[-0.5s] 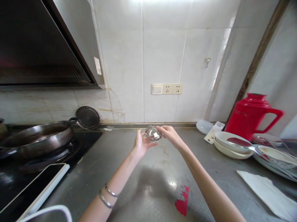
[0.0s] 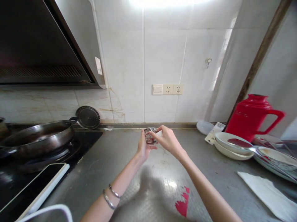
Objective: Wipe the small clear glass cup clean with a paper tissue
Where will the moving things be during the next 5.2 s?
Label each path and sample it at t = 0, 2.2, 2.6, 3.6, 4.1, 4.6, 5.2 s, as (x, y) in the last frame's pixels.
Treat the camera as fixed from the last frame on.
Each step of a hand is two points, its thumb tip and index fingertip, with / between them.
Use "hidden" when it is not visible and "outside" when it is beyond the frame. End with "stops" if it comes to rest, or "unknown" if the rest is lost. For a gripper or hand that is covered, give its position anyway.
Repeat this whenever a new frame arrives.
small clear glass cup: (150, 136) (152, 142) (151, 141) (151, 140) (150, 140) (151, 140) (154, 141)
left hand: (145, 130)/(152, 133) (147, 130)/(155, 138) (148, 131)/(153, 137) (146, 130)/(152, 136) (147, 130)/(153, 136) (147, 130)/(154, 136) (149, 129)/(157, 136)
right hand: (151, 132)/(156, 133) (153, 134)/(147, 132) (153, 136)/(146, 133) (155, 135)/(148, 130) (158, 133)/(151, 130) stops

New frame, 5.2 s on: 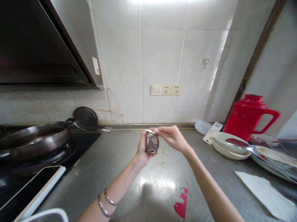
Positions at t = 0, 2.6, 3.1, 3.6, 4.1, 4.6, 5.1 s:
small clear glass cup: (152, 142) (146, 139) (146, 137) (147, 136) (153, 129) (149, 134) (150, 134)
small folded white paper tissue: (150, 131) (144, 132) (155, 124) (149, 127) (157, 124) (155, 125) (153, 125)
left hand: (147, 130)/(155, 137) (142, 134)/(149, 137) (144, 131)/(152, 136) (146, 132)/(152, 135) (150, 135)/(146, 122) (154, 147)/(151, 125) (156, 144)/(150, 124)
right hand: (156, 132)/(150, 130) (153, 136)/(145, 134) (157, 126)/(152, 125) (146, 148)/(145, 127) (151, 133)/(152, 124) (150, 133)/(149, 126) (156, 128)/(150, 123)

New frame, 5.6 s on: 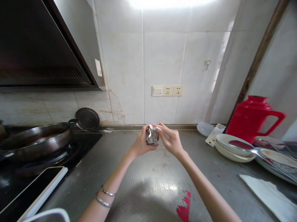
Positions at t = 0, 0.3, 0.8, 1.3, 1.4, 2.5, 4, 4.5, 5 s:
small folded white paper tissue: (153, 127) (152, 127) (157, 126) (158, 131) (159, 129) (169, 120) (152, 127) (151, 134) (157, 124)
right hand: (158, 131)/(152, 126) (158, 133)/(151, 128) (161, 128)/(155, 126) (164, 135)/(156, 131) (164, 132)/(157, 129) (172, 120)/(167, 118) (159, 133)/(151, 128) (157, 138)/(149, 136) (162, 127)/(157, 122)

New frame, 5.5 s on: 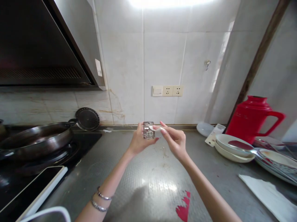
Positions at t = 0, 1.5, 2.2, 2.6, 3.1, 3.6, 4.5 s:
small folded white paper tissue: (155, 128) (163, 122) (161, 125) (154, 120) (158, 122) (157, 124) (153, 128)
left hand: (159, 139)/(150, 126) (160, 140)/(149, 127) (158, 138)/(148, 127) (163, 140)/(153, 127) (162, 145)/(151, 121) (159, 148)/(152, 122) (160, 141)/(151, 124)
right hand: (163, 130)/(156, 126) (165, 125)/(160, 120) (166, 125)/(159, 122) (160, 124)/(153, 121) (155, 130)/(153, 122) (156, 127)/(151, 126) (163, 133)/(153, 126)

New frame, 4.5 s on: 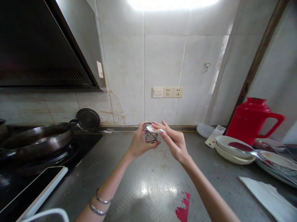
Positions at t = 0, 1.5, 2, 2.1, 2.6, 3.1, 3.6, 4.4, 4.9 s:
small folded white paper tissue: (153, 129) (150, 130) (165, 127) (168, 121) (149, 129) (163, 123) (149, 131) (156, 126) (154, 132)
left hand: (160, 142)/(151, 125) (156, 148)/(155, 130) (158, 142)/(150, 126) (159, 144)/(152, 127) (159, 146)/(156, 129) (161, 147)/(155, 130) (158, 143)/(152, 130) (162, 144)/(155, 128) (159, 139)/(152, 129)
right hand: (162, 134)/(153, 127) (158, 140)/(148, 133) (172, 127)/(164, 123) (173, 124)/(167, 119) (157, 137)/(149, 130) (167, 126)/(162, 121) (156, 139)/(147, 135) (164, 135)/(157, 128) (162, 139)/(153, 134)

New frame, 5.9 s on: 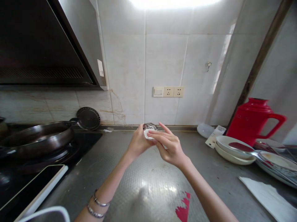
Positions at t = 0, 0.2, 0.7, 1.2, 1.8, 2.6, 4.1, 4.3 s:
small clear glass cup: (150, 130) (150, 131) (153, 132) (152, 131) (154, 134) (154, 133) (155, 136) (156, 136)
small folded white paper tissue: (148, 134) (154, 134) (159, 123) (153, 121) (159, 123) (157, 122) (168, 118) (154, 123)
left hand: (157, 140)/(150, 130) (159, 140)/(150, 129) (163, 142)/(154, 128) (159, 142)/(153, 126) (159, 148)/(153, 118) (162, 145)/(156, 123) (163, 149)/(157, 125) (164, 150)/(158, 125)
right hand: (156, 141)/(146, 137) (160, 136)/(151, 134) (164, 124)/(160, 121) (157, 138)/(153, 121) (160, 129)/(155, 123) (164, 129)/(158, 123) (175, 123)/(168, 118) (164, 131)/(155, 125)

